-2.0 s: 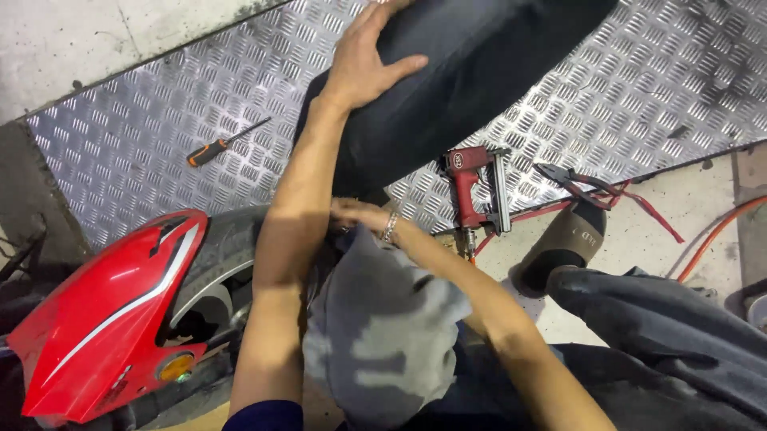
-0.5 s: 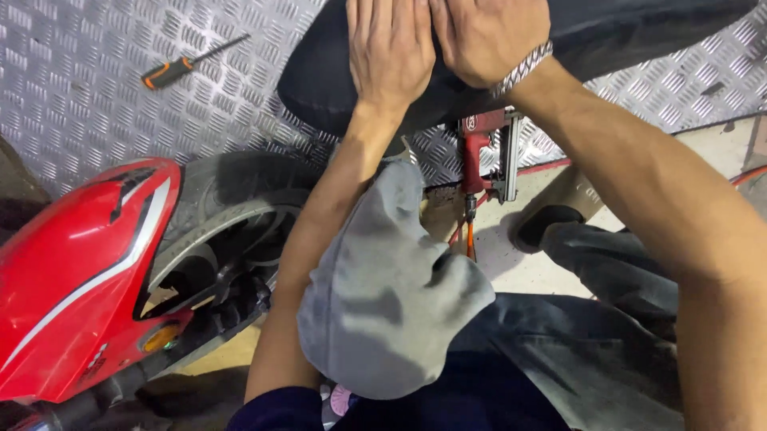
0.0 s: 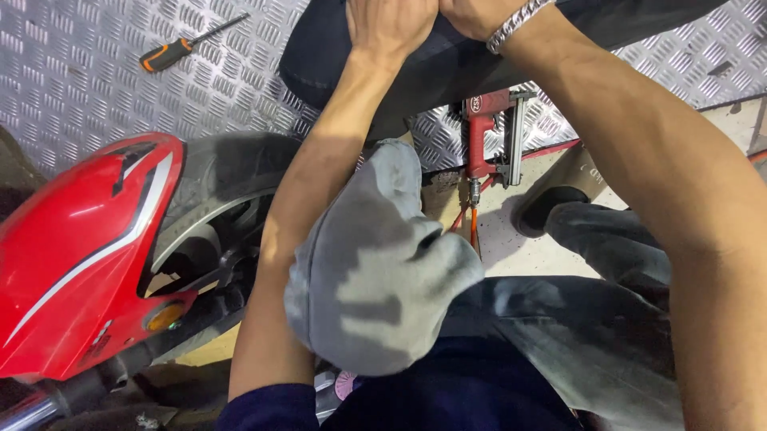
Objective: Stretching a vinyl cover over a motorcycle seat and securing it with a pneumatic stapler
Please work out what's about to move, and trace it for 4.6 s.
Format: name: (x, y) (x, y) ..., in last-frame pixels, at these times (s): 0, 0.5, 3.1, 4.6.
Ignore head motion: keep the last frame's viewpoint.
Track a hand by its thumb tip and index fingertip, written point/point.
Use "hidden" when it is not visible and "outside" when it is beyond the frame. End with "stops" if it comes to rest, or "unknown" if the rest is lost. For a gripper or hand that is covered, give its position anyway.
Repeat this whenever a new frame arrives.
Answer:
motorcycle seat with black vinyl cover: (492, 17) (490, 22) (481, 46) (418, 20)
red pneumatic stapler: (489, 132) (489, 132) (489, 132) (502, 119)

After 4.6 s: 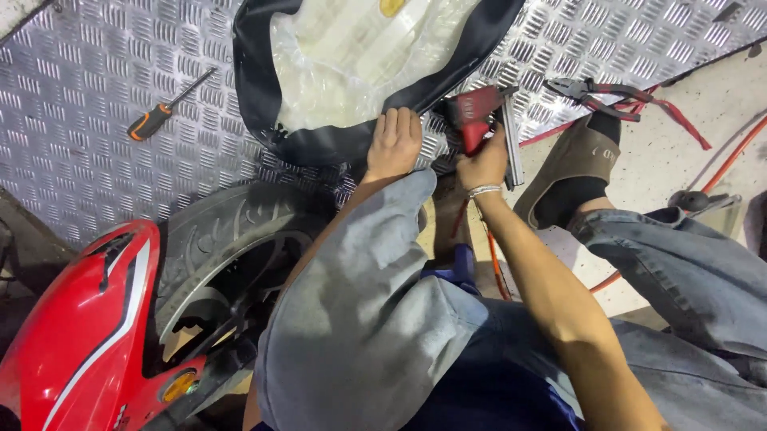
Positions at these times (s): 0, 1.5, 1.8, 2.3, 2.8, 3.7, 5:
motorcycle seat with black vinyl cover: (372, 54) (358, 60) (362, 56) (372, 55) (365, 44) (379, 75) outside
red pneumatic stapler: (485, 126) (446, 112) (500, 103) (487, 147) (482, 148) (481, 192) (481, 192)
left hand: (407, 114)/(408, 115) (408, 116)/(410, 112) (402, 115)/(409, 119) (423, 116)/(416, 109) (424, 99)/(420, 90) outside (331, 33)/outside
right hand: (463, 155)/(493, 122) (442, 124)/(434, 137) (476, 113)/(491, 118) (456, 170)/(486, 132) (448, 155)/(471, 123) (422, 118)/(418, 109) (625, 25)/outside

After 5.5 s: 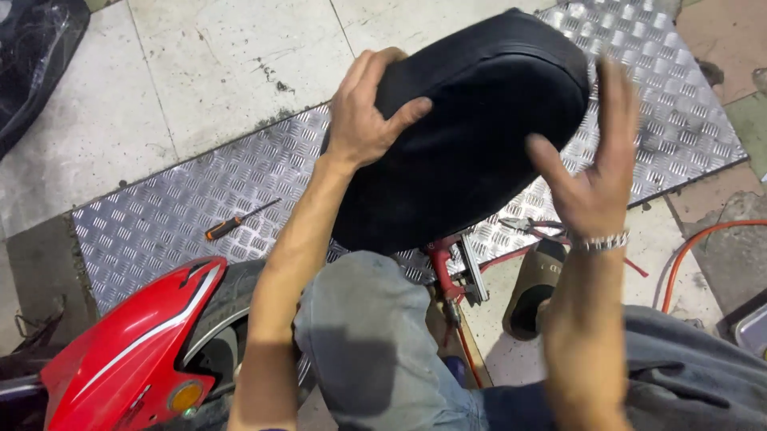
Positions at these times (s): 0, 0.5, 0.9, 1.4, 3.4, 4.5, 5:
motorcycle seat with black vinyl cover: (461, 138) (441, 174) (469, 183) (495, 205) (348, 124) (344, 178) (345, 178)
red pneumatic stapler: (453, 266) (453, 266) (453, 266) (453, 266) (453, 266) (430, 252) (440, 259)
left hand: (430, 106)/(405, 60) (460, 125)/(439, 93) (507, 112)/(494, 107) (606, 202)/(583, 202) (422, 125)/(408, 120) (421, 218)/(424, 213) (421, 215)/(424, 212)
right hand: (520, 140)/(579, 73) (458, 90)/(501, 79) (526, 111)/(553, 109) (608, 213)/(611, 216) unknown

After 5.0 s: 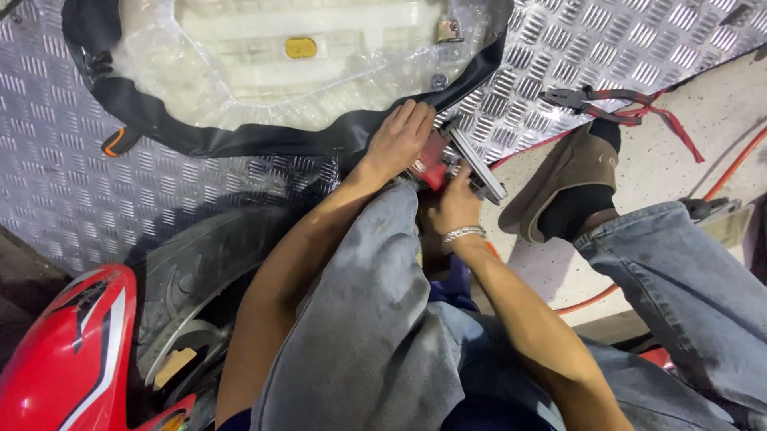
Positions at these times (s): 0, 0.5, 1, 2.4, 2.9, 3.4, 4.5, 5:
motorcycle seat with black vinyl cover: (294, 57) (286, 61) (281, 62) (304, 15) (303, 85) (291, 42) (464, 96) (460, 101)
red pneumatic stapler: (449, 162) (491, 130) (472, 108) (495, 163) (538, 300) (538, 300) (538, 300) hidden
left hand: (429, 117)/(433, 109) (429, 121)/(427, 121) (430, 119)/(426, 124) (366, 56)/outside outside (218, 42)/outside outside outside
right hand: (434, 211)/(460, 161) (471, 148)/(486, 147) (457, 132)/(473, 128) (464, 135)/(495, 98) (508, 4)/outside outside (393, 174)/(373, 175) outside

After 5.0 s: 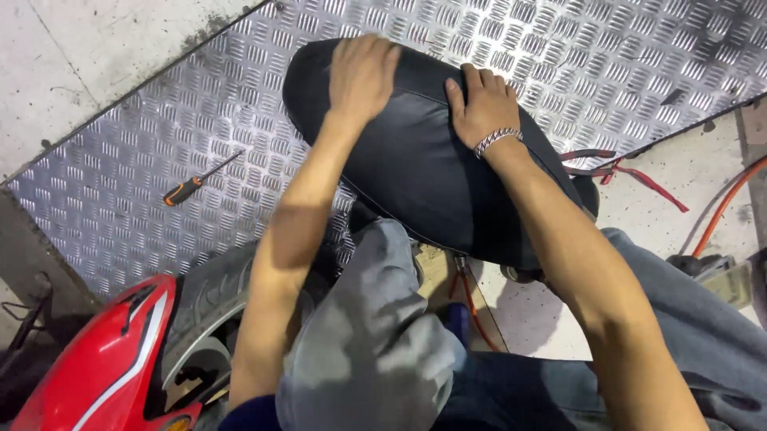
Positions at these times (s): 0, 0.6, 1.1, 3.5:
motorcycle seat with black vinyl cover: (437, 153) (435, 146) (426, 139) (510, 272)
left hand: (395, 48)/(389, 57) (344, 74)/(344, 60) (312, 47)/(308, 40) (543, 206)/(519, 191)
right hand: (449, 83)/(464, 68) (416, 70)/(419, 54) (344, 43)/(355, 36) (664, 108)/(659, 140)

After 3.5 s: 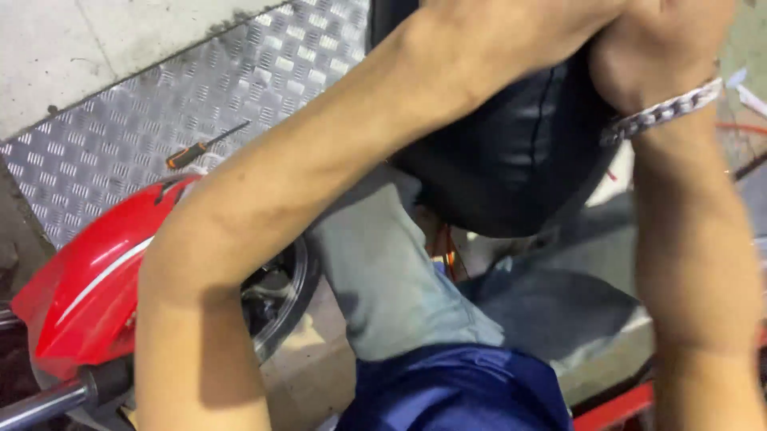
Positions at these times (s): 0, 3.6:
motorcycle seat with black vinyl cover: (503, 126) (492, 193)
right hand: outside/(591, 27) (611, 128)/(590, 126)

